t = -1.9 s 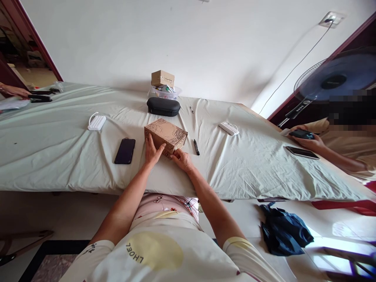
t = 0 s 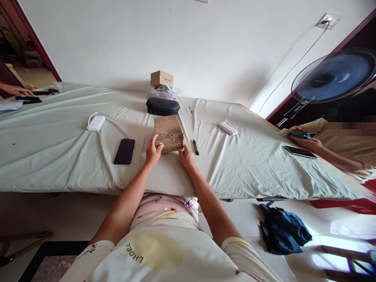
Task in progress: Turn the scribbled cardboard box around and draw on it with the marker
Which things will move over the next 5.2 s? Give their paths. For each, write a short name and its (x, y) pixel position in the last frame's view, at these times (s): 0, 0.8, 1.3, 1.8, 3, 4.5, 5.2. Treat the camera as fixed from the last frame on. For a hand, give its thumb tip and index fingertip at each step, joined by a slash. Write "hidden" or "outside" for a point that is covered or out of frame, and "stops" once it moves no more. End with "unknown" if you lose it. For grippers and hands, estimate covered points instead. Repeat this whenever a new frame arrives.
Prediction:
left hand: (161, 145)/(158, 135) (164, 143)/(159, 141) (162, 143)/(158, 143) (173, 150)/(155, 134) (161, 143)/(156, 134) (154, 138)/(155, 140) (162, 146)/(149, 133)
right hand: (178, 150)/(181, 143) (178, 148)/(180, 140) (174, 151)/(177, 141) (171, 153)/(173, 144) (186, 144)/(186, 143) (185, 147)/(185, 147) (182, 148)/(186, 144)

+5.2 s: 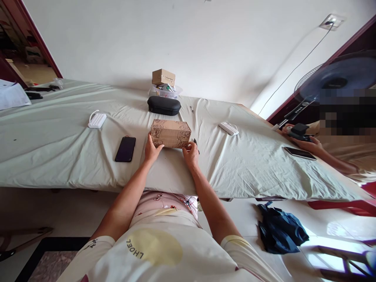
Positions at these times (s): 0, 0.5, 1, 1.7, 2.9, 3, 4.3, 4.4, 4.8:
left hand: (163, 144)/(150, 131) (168, 147)/(150, 132) (160, 146)/(149, 135) (168, 145)/(167, 137) (163, 145)/(166, 138) (163, 145)/(165, 137) (158, 147)/(159, 145) (159, 148)/(160, 147) (159, 150)/(161, 150)
right hand: (183, 147)/(187, 143) (178, 146)/(188, 140) (173, 152)/(177, 154) (174, 151)/(173, 146) (186, 146)/(190, 136) (187, 145)/(192, 136) (182, 146)/(187, 135) (183, 146)/(187, 135) (178, 151)/(179, 144)

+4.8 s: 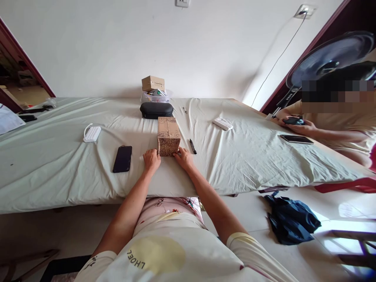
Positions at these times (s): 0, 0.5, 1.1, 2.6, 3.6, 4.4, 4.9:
left hand: (156, 155)/(157, 155) (159, 155)/(158, 156) (152, 146)/(147, 139) (155, 151)/(149, 139) (148, 147)/(151, 149) (149, 149)/(152, 147) (151, 146)/(150, 144)
right hand: (174, 154)/(175, 147) (178, 151)/(176, 149) (185, 146)/(183, 146) (182, 147)/(178, 144) (178, 150)/(175, 141) (173, 154)/(171, 152) (171, 155)/(171, 156)

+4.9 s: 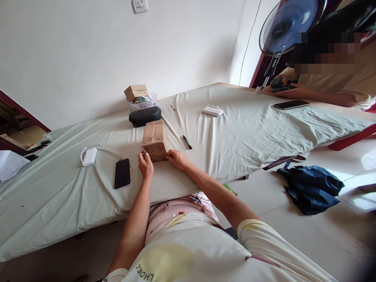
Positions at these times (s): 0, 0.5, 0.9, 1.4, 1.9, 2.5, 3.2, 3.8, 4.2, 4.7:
scribbled cardboard box: (154, 141) (158, 139) (161, 139) (164, 141) (163, 144) (155, 145) (159, 144) stops
left hand: (146, 154)/(145, 152) (160, 155)/(140, 148) (162, 156)/(143, 147) (160, 157)/(144, 145) (155, 155)/(147, 144) (135, 153)/(141, 148) (146, 152)/(140, 147) (164, 152)/(160, 143) (160, 153)/(159, 143) (159, 154)/(159, 143)
right hand: (168, 157)/(168, 158) (165, 162)/(161, 163) (166, 154)/(162, 147) (174, 145)/(174, 136) (179, 142)/(180, 134) (176, 143)/(176, 141) (178, 142)/(177, 140) (148, 185)/(145, 185) (149, 239)/(146, 236) (153, 199)/(153, 195)

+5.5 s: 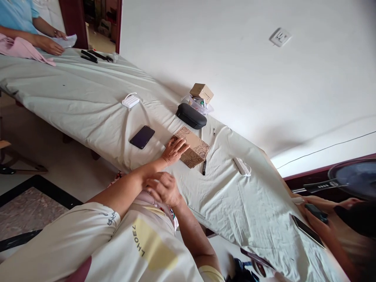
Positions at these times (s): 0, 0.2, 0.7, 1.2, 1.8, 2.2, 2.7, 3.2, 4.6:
left hand: (180, 151)/(189, 145) (180, 151)/(189, 145) (179, 151)/(188, 146) (179, 152)/(189, 145) (180, 152)/(188, 146) (172, 144)/(176, 135) (172, 142)/(171, 140) (173, 143)/(173, 131) (178, 147)/(179, 138)
right hand: (145, 189)/(143, 183) (137, 195)/(134, 190) (136, 201)/(131, 194) (156, 179)/(152, 175) (205, 157)/(210, 151) (188, 160)/(201, 154) (194, 160)/(202, 155) (194, 159)/(200, 157) (194, 159)/(191, 155)

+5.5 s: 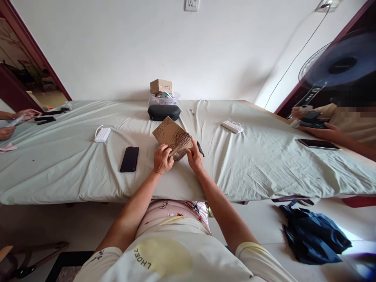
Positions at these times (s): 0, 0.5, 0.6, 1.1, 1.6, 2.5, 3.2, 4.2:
left hand: (171, 157)/(171, 149) (166, 155)/(165, 147) (167, 155)/(165, 149) (165, 154)/(165, 155) (167, 152)/(166, 154) (171, 153)/(167, 143) (178, 153)/(172, 145) (164, 151)/(167, 147)
right hand: (187, 149)/(191, 138) (189, 150)/(188, 146) (186, 152)/(185, 149) (183, 154)/(183, 151) (184, 150)/(185, 145) (178, 156)/(172, 151) (177, 155)/(174, 146) (191, 150)/(195, 140)

